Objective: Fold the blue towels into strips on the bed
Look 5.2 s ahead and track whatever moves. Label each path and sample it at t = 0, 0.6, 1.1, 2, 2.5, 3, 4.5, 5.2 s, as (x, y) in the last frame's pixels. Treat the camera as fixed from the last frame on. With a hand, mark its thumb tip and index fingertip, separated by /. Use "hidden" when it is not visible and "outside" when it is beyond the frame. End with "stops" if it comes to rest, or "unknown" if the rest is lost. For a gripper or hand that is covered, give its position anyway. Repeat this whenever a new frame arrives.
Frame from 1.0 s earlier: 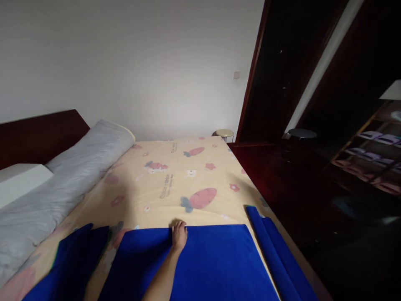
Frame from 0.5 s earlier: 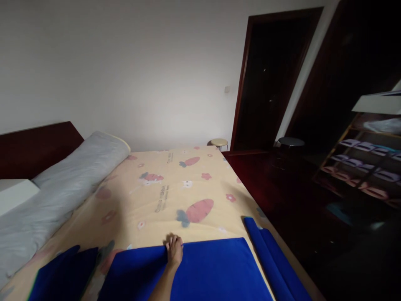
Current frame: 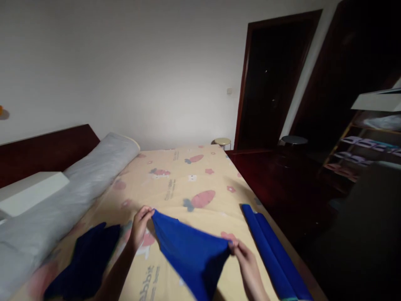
blue towel: (191, 251) (182, 241) (181, 212) (184, 228) (185, 207) (195, 257) (198, 264) (197, 257)
left hand: (155, 210)/(151, 215) (117, 202)/(121, 193) (114, 177)/(112, 171) (127, 193)/(125, 191) (148, 184)/(149, 187) unknown

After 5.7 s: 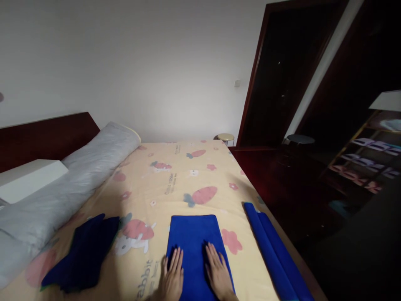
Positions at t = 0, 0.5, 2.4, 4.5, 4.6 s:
blue towel: (196, 253) (196, 245) hidden (196, 262) (196, 260)
left hand: (178, 270)/(184, 254) (173, 256)/(175, 243) unknown
right hand: (207, 264)/(205, 247) (215, 251)/(216, 237) unknown

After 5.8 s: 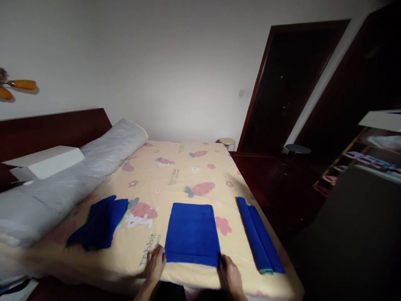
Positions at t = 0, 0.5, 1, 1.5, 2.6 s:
left hand: (162, 256)/(166, 253) (162, 249)/(166, 247) (164, 252)/(169, 245) (191, 258)/(192, 250) (166, 256)/(173, 249)
right hand: (222, 261)/(219, 260) (221, 252)/(219, 256) (223, 258)/(221, 255) (215, 257)/(212, 250) (217, 263)/(211, 255)

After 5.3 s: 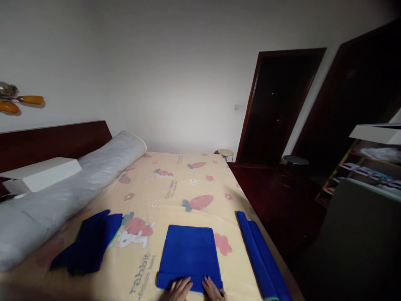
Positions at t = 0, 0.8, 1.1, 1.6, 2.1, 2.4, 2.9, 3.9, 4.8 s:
left hand: (181, 300)/(192, 284) (156, 283)/(167, 272) (156, 293)/(164, 287) (171, 288)/(180, 271) (168, 293)/(175, 275) (180, 296)/(187, 275) (183, 288)/(191, 270) (171, 278)/(175, 267) (181, 268)/(185, 255)

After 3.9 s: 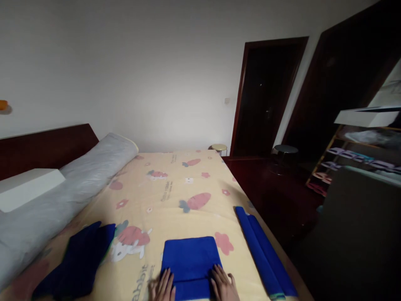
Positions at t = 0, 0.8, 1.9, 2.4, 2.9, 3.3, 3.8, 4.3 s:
left hand: (173, 287)/(177, 274) (183, 275)/(187, 261) outside/(201, 295) outside/(179, 282) (164, 292)/(176, 275) (159, 298)/(170, 281) outside/(191, 273) outside/(179, 283)
right hand: (211, 282)/(207, 272) (202, 272)/(198, 261) outside/(193, 290) outside/(210, 285) (221, 289)/(210, 277) (223, 297)/(214, 288) (202, 299)/(196, 274) (218, 300)/(211, 277)

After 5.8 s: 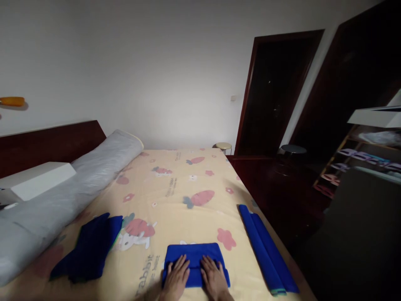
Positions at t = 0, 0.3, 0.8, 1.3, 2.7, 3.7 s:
left hand: (187, 272)/(189, 260) (166, 286)/(171, 269) (175, 283)/(180, 266) (185, 277)/(190, 259) (170, 273)/(178, 258) (177, 281)/(181, 259)
right hand: (203, 270)/(200, 260) (224, 281)/(220, 265) (220, 282)/(212, 269) (204, 276)/(199, 259) (223, 271)/(213, 257) (207, 277)/(203, 256)

